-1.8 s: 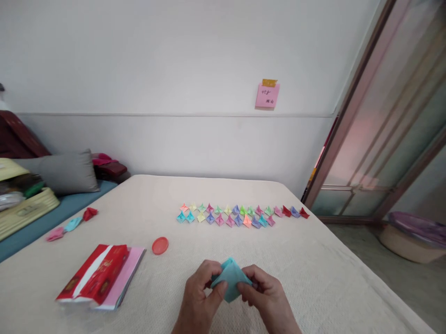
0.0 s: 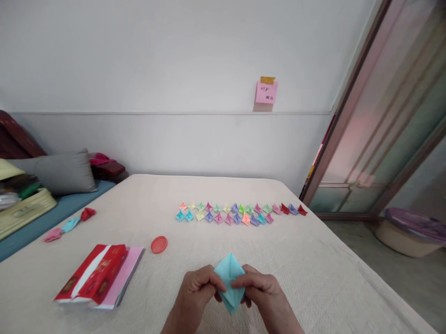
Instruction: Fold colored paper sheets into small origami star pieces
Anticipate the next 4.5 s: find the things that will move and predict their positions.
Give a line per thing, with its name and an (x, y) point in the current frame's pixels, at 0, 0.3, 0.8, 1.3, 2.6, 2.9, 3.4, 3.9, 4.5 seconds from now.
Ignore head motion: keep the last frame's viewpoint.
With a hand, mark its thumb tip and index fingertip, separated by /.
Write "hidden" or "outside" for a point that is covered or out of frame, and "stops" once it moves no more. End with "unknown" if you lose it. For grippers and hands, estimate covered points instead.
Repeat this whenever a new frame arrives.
light blue origami paper: (231, 282) (232, 282) (230, 281) (230, 279) (232, 272) (234, 275) (236, 279) (234, 280) (228, 277)
left hand: (217, 287)/(226, 295) (216, 285)/(223, 293) (215, 287)/(223, 299) (217, 289)/(223, 300) (231, 280)/(215, 258) (234, 282)/(218, 260) (234, 285)/(220, 261) (220, 267)/(214, 256) (230, 279)/(233, 276)
right hand: (243, 291)/(233, 287) (242, 291)/(232, 273) (244, 290)/(235, 287) (245, 286)/(236, 286) (237, 282)/(240, 285) (232, 284)/(228, 278) (234, 281)/(229, 280) (232, 279)/(232, 287) (235, 275)/(242, 292)

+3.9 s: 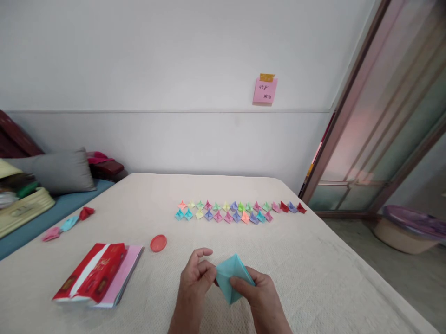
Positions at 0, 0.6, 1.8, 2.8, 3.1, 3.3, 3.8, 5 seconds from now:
light blue origami paper: (233, 277) (226, 275) (228, 270) (228, 277) (228, 278) (228, 278) (226, 284) (231, 283)
left hand: (219, 264)/(213, 254) (228, 277)/(232, 274) (223, 267)/(225, 279) (222, 278)/(230, 278) (221, 276)/(228, 278) (221, 276)/(228, 278) (221, 269)/(228, 275) (227, 280)/(223, 279)
right hand: (231, 277)/(230, 284) (234, 272)/(241, 290) (234, 268)/(235, 278) (238, 272)/(239, 272) (242, 274)/(239, 270) (243, 276)/(237, 276) (229, 284)/(225, 286) (235, 279)/(234, 290)

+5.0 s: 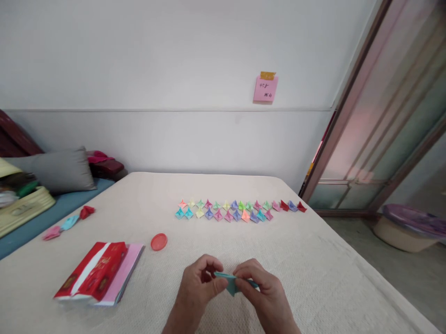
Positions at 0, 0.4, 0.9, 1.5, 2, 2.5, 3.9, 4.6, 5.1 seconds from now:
light blue origami paper: (231, 281) (231, 289) (230, 283) (227, 280) (226, 278) (226, 272) (228, 278) (229, 281) (229, 281)
left hand: (227, 278)/(224, 277) (230, 279)/(225, 287) (238, 290)/(233, 283) (235, 281)/(234, 288) (232, 279)/(227, 289) (230, 281)/(231, 282) (229, 286)/(231, 273) (225, 276)/(228, 283) (228, 283)/(220, 279)
right hand: (235, 278)/(235, 288) (231, 281)/(234, 295) (238, 279)/(239, 289) (238, 279)/(235, 281) (242, 274)/(241, 287) (245, 269)/(255, 289) (239, 277)/(232, 285) (236, 281)/(237, 289) (235, 279)/(243, 280)

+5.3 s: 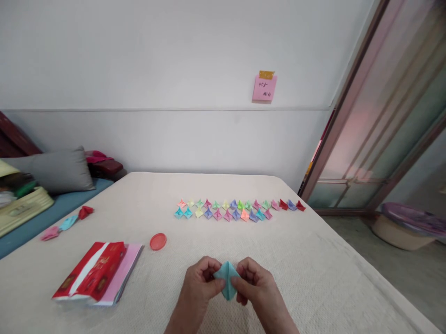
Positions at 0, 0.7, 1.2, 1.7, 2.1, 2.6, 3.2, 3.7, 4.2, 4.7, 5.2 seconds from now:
light blue origami paper: (228, 279) (228, 275) (226, 272) (226, 270) (230, 274) (230, 274) (228, 275) (222, 268) (233, 273) (227, 279) (229, 279)
left hand: (227, 281)/(222, 276) (219, 277)/(222, 282) (228, 277)/(218, 262) (228, 273)/(219, 261) (225, 271)/(220, 261) (225, 270)/(219, 259) (221, 267)/(217, 254) (222, 266)/(217, 259) (218, 262)/(223, 262) (228, 277)/(227, 278) (224, 281)/(228, 284)
right hand: (233, 277)/(239, 279) (237, 280)/(237, 281) (237, 280)/(234, 287) (230, 276)/(231, 274) (233, 273)/(239, 286) (231, 273)/(235, 284) (234, 270)/(237, 283) (237, 267)/(230, 258) (237, 280)/(232, 277) (228, 277)/(233, 283) (236, 279)/(236, 288)

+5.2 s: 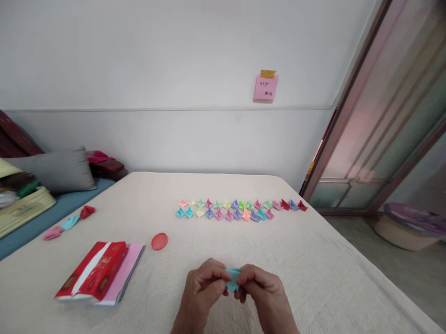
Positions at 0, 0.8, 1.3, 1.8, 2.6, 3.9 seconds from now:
left hand: (226, 281)/(231, 284) (231, 281)/(228, 278) (230, 288)/(229, 286) (231, 283)/(227, 285) (230, 277)/(233, 289) (225, 268)/(226, 284)
right hand: (238, 279)/(239, 289) (238, 280)/(230, 281) (239, 277)/(235, 291) (233, 277)/(232, 288) (236, 273)/(233, 287) (235, 270)/(238, 283)

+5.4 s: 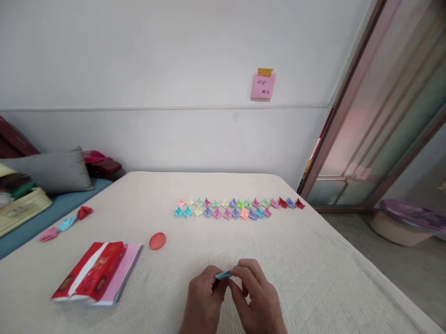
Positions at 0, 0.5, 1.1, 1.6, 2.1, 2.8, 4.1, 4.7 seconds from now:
light blue origami paper: (223, 276) (229, 279) (229, 285) (229, 279) (226, 277) (228, 275) stops
left hand: (227, 276)/(227, 290) (233, 287)/(227, 294) (231, 282)/(231, 285) (229, 281)/(226, 283) (226, 277)/(225, 275) (226, 281)/(225, 279) (224, 272)/(226, 286) (224, 267)/(222, 284)
right hand: (236, 279)/(229, 279) (234, 279)/(235, 288) (231, 286)/(234, 288) (230, 282)/(237, 282) (229, 277)/(230, 276) (235, 283)/(233, 286) (228, 275)/(232, 286) (234, 267)/(229, 270)

